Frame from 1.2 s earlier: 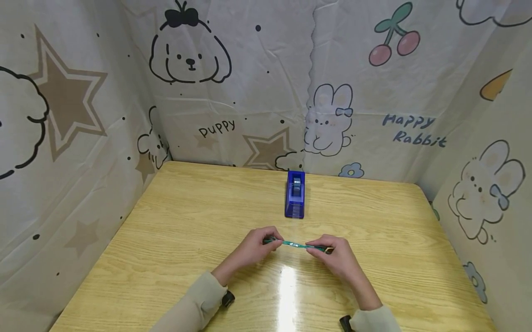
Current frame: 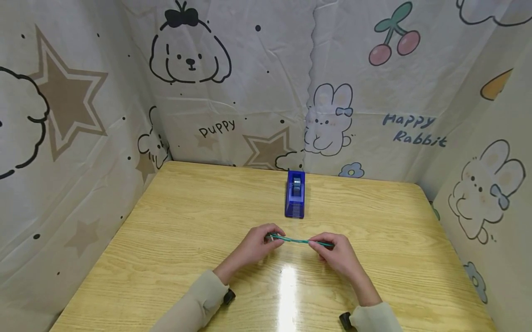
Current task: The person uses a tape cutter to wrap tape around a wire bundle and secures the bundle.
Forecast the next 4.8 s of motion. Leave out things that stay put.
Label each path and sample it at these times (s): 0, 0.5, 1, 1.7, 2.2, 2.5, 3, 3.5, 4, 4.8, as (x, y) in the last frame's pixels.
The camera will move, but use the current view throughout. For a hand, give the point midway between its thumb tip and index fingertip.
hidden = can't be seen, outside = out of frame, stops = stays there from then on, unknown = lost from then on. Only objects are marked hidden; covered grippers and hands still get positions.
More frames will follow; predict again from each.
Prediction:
green wire bundle: (298, 241) (298, 239) (298, 238) (300, 236) (299, 236) (298, 236) (298, 236) (298, 234) (298, 234) (298, 230)
left hand: (283, 237) (283, 237) (282, 235) (283, 232) (283, 233) (282, 232) (282, 232) (283, 231) (282, 229) (284, 226)
right hand: (307, 241) (308, 241) (307, 237) (309, 237) (309, 236) (308, 236) (309, 236) (310, 234) (307, 234) (310, 230)

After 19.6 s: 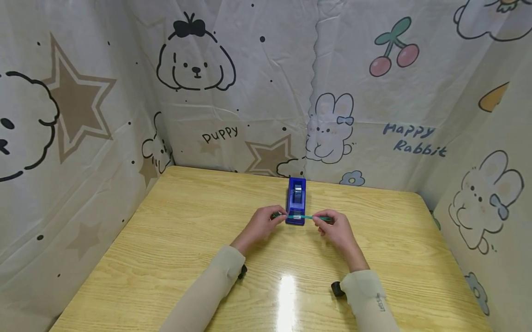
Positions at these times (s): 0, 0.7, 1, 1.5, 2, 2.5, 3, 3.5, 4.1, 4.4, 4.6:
right hand: (312, 216) (310, 217) (310, 218) (310, 217) (310, 217) (310, 218) (308, 218) (301, 214) stops

